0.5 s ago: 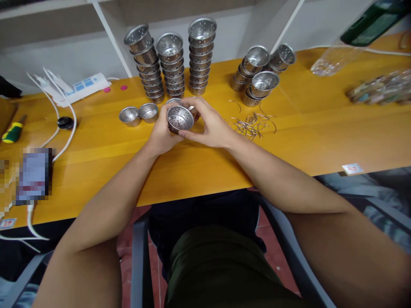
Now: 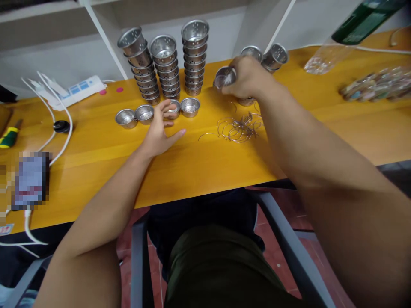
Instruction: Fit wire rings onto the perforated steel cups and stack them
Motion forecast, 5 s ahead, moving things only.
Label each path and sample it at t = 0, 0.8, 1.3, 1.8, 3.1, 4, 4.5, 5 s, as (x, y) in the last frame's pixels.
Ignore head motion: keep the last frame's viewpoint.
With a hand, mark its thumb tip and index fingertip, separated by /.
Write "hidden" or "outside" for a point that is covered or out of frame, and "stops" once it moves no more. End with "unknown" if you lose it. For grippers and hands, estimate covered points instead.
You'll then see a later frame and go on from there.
perforated steel cup: (225, 79) (218, 91) stops
perforated steel cup: (190, 107) (189, 107) (171, 114) (166, 116) (169, 116) (176, 122) (178, 124) (173, 126)
thin wire ring: hidden hidden hidden hidden hidden (189, 114) (185, 117) (183, 124)
left hand: (185, 134)/(170, 101) (170, 125)/(171, 112) (184, 133)/(170, 103) (178, 128)/(161, 103) (183, 130)/(164, 104) (188, 137)/(176, 112) (193, 141)/(176, 114) (186, 139)/(178, 118)
right hand: (216, 90)/(220, 78) (192, 115)/(186, 106) (176, 126)/(171, 126) (234, 104)/(233, 110) unknown

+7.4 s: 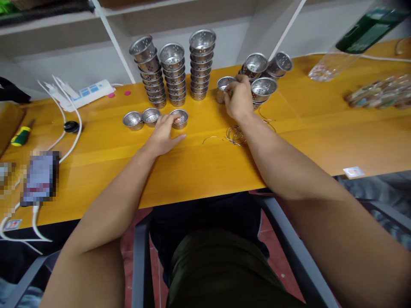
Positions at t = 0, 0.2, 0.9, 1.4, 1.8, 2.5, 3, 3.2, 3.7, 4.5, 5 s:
thin wire ring: (211, 138) (211, 138) (211, 138) (211, 138) (205, 140) (203, 141) (202, 112) (200, 108) (193, 114) (190, 126) (189, 127)
left hand: (183, 137)/(181, 116) (184, 137)/(181, 117) (186, 138)/(175, 116) (189, 133)/(171, 100) (187, 131)/(167, 99) (188, 133)/(171, 106) (189, 131)/(174, 106) (190, 132)/(175, 107) (193, 136)/(179, 111) (193, 135)/(183, 120) (195, 142)/(182, 116)
right hand: (215, 88)/(223, 92) (217, 86)/(223, 91) (214, 107)/(208, 105) (216, 140)/(215, 142) (209, 140)/(208, 139) (205, 144)/(204, 142) (203, 120)/(197, 116) (195, 115)/(194, 113) (186, 118)/(183, 114) (182, 127)/(186, 127) (185, 137)/(189, 129)

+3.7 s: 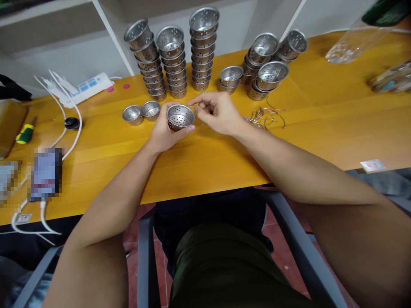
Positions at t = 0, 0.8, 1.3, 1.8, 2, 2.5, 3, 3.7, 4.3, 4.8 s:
perforated steel cup: (180, 117) (178, 120) (180, 120) (181, 121) (181, 120) (178, 116) (236, 54) (229, 69) stops
perforated steel cup: (151, 110) (151, 110) (151, 110) (151, 110) (151, 110) (151, 110) (151, 110) (151, 110) (162, 111) (173, 111)
thin wire ring: (193, 107) (189, 120) (187, 121) (187, 123) (187, 122) (180, 117) hidden hidden hidden hidden
thin wire ring: hidden hidden hidden hidden hidden hidden hidden hidden (225, 124) (204, 121)
left hand: (195, 131)/(180, 104) (194, 129)/(184, 114) (196, 136)/(182, 110) (195, 137)/(184, 111) (195, 136)/(183, 110) (194, 134)/(176, 103) (180, 121)/(165, 95) (171, 118)/(160, 107) (174, 127)/(156, 97) (184, 129)/(166, 90)
right hand: (186, 111)/(184, 107) (182, 121)/(187, 121) (184, 132)/(190, 123) (185, 135)/(190, 125) (186, 133)/(188, 122) (178, 135)/(177, 123) (225, 71)/(230, 68) (236, 70)/(231, 65) (236, 121)/(234, 124) (213, 124)/(211, 119)

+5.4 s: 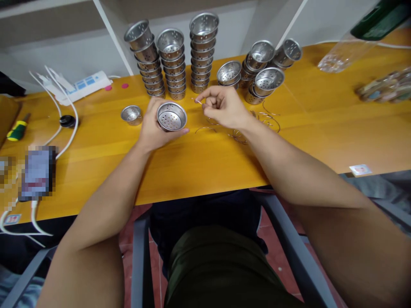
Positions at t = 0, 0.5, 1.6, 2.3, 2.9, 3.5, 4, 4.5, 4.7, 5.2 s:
perforated steel cup: (171, 118) (174, 116) (176, 120) (174, 122) (172, 117) (180, 114) (230, 103) stops
perforated steel cup: (132, 115) (132, 115) (132, 115) (132, 115) (132, 115) (132, 115) (132, 115) (139, 109) (164, 112) (170, 114)
thin wire ring: (198, 103) (190, 109) (188, 119) (187, 120) (186, 113) hidden hidden hidden hidden hidden
left hand: (188, 134)/(172, 105) (192, 134)/(176, 105) (193, 132)/(178, 109) (194, 137)/(179, 108) (190, 133)/(173, 102) (190, 139)/(175, 101) (170, 116)/(151, 91) (157, 118)/(134, 96) (179, 126)/(158, 94) (186, 129)/(169, 99)
right hand: (195, 116)/(197, 106) (184, 113)/(180, 104) (181, 120)/(188, 120) (182, 130)/(190, 124) (183, 129)/(184, 118) (181, 130)/(179, 95) (225, 109)/(234, 104) unknown

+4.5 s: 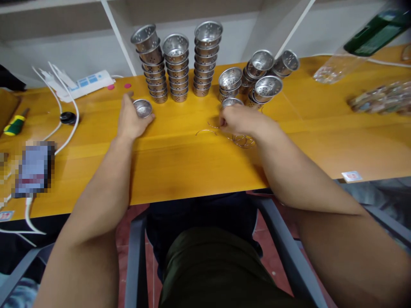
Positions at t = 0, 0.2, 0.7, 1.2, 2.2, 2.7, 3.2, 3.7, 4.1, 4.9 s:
perforated steel cup: (142, 109) (168, 112) (175, 115) (174, 116) (169, 111) (169, 112) (171, 112) (176, 117) (178, 118) (187, 121)
thin wire ring: (205, 131) (205, 131) (205, 131) (206, 133) (205, 135) (204, 131) (204, 118) (203, 112) (200, 113) (191, 119)
left hand: (158, 118)/(136, 96) (181, 127)/(161, 95) (187, 130)/(172, 101) (187, 131)/(172, 104) (182, 122)/(166, 97) (184, 123)/(167, 100) (183, 128)/(168, 100) (186, 134)/(175, 107) (190, 133)/(177, 108) (200, 141)/(186, 111)

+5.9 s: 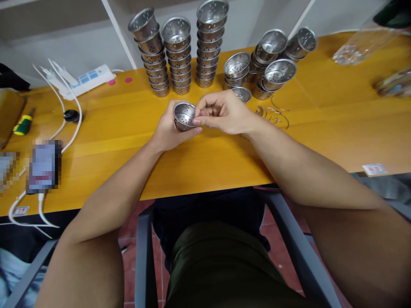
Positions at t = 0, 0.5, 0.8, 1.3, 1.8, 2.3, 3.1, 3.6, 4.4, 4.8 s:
perforated steel cup: (185, 115) (181, 112) (180, 111) (182, 113) (185, 115) (242, 71) (242, 88) stops
left hand: (199, 136)/(188, 106) (195, 129)/(181, 101) (191, 127)/(179, 100) (197, 131)/(182, 102) (197, 133)/(186, 103) (189, 127)/(179, 101) (187, 125)/(179, 102) stops
right hand: (189, 132)/(197, 120) (188, 127)/(192, 107) (186, 130)/(186, 107) (184, 136)/(180, 124) (184, 136)/(183, 122) (234, 87)/(241, 81) (235, 76)/(243, 60) unknown

